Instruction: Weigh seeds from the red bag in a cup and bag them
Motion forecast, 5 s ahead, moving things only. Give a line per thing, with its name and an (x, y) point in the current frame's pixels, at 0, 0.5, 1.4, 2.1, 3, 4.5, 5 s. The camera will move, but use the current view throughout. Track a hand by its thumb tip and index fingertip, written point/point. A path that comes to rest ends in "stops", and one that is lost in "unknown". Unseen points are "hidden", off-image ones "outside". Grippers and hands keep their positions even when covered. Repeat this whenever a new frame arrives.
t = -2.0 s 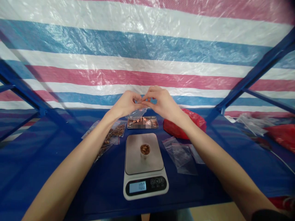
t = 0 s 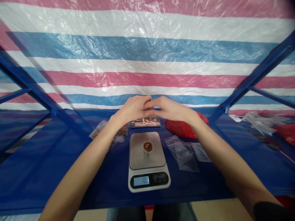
small clear zip bag: (136, 122) (130, 125) (134, 126) (132, 126) (119, 122) (142, 94) (156, 99)
small clear plastic cup: (148, 148) (148, 148) (149, 144) (139, 124) (133, 103) (162, 132) (162, 132)
left hand: (149, 110)/(148, 109) (131, 123)/(133, 124) (134, 125)/(136, 125) (134, 127)/(134, 123) (134, 118)/(128, 115) (140, 76)/(135, 86) (153, 86)/(150, 92)
right hand: (145, 115)/(143, 116) (157, 142)/(152, 132) (147, 151)/(147, 141) (138, 130)/(137, 123) (134, 104)/(125, 101) (148, 86)/(148, 89) (154, 82)/(154, 89)

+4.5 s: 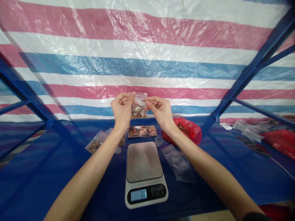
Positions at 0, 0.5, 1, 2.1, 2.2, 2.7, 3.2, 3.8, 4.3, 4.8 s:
small clear zip bag: (139, 106) (152, 110) (143, 110) (146, 112) (146, 112) (148, 116) (145, 115) (143, 124) (109, 128) (110, 135)
left hand: (137, 91)/(133, 99) (148, 99)/(146, 104) (140, 98)/(138, 102) (143, 99)/(142, 105) (144, 100)/(143, 105) (150, 102)/(146, 107) (146, 100)/(143, 103) (144, 110)/(141, 113) (115, 114)/(115, 120) (114, 129)/(110, 131)
right hand: (144, 99)/(144, 101) (149, 96)/(150, 101) (146, 100)/(146, 104) (147, 100)/(149, 106) (146, 101)/(148, 106) (145, 102)/(149, 107) (144, 103)/(151, 107) (141, 113)/(149, 115) (166, 112)/(162, 114) (184, 125)/(180, 125)

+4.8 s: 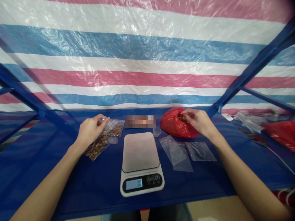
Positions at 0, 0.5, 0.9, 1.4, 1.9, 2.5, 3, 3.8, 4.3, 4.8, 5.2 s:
left hand: (109, 119)/(106, 122) (106, 118)/(108, 117) (105, 118)/(108, 117) (98, 116)/(103, 118) (99, 116)/(104, 118) (103, 117)/(106, 120) (102, 119)/(104, 115) (103, 119)/(106, 117) (103, 119)/(107, 118) (102, 119)/(106, 119) (107, 121)/(113, 123)
right hand: (184, 115)/(180, 116) (183, 123)/(171, 119) (178, 121)/(169, 120) unknown

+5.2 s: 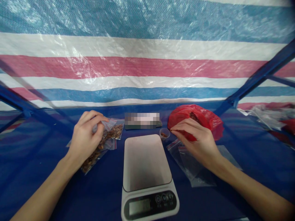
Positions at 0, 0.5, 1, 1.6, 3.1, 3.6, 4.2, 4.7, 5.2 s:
left hand: (102, 122)/(110, 124) (100, 119)/(107, 125) (97, 125)/(105, 130) stops
right hand: (175, 129)/(172, 131) (190, 117)/(184, 117) (189, 119)/(185, 118) (189, 117)/(184, 120) (199, 113)/(193, 117) (173, 127)/(173, 123) (166, 131)/(163, 129) (169, 129)/(163, 129) (170, 142)/(166, 146)

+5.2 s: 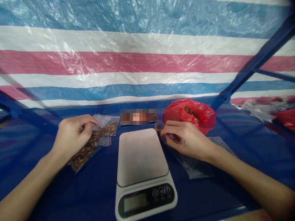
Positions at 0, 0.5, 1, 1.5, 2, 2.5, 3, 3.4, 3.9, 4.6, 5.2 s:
right hand: (165, 135)/(161, 140) (163, 137)/(161, 139) (163, 137)/(160, 137) (163, 124)/(158, 121) (178, 113)/(175, 116) (184, 114)/(181, 116) (181, 115)/(178, 117) (181, 116)/(178, 119) (185, 115)/(178, 117) (185, 115)/(178, 114) (186, 107)/(184, 113)

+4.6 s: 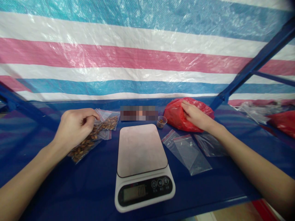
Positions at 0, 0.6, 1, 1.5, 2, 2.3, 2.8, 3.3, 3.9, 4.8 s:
left hand: (92, 116)/(99, 121) (92, 117)/(99, 120) (92, 117)/(99, 120) (92, 118)/(100, 121) (93, 119)/(101, 122) (93, 119)/(101, 122) (93, 118)/(101, 122) (93, 118)/(100, 122) (98, 121)/(105, 126) (96, 120)/(102, 125)
right hand: (184, 114)/(178, 113) (186, 105)/(184, 111) (189, 102)/(186, 108) (163, 116)/(160, 119) (160, 120)/(155, 120) (160, 120)/(158, 122) (160, 120)/(156, 120) (161, 114)/(154, 116) (125, 122)/(127, 127) (192, 107)/(187, 110)

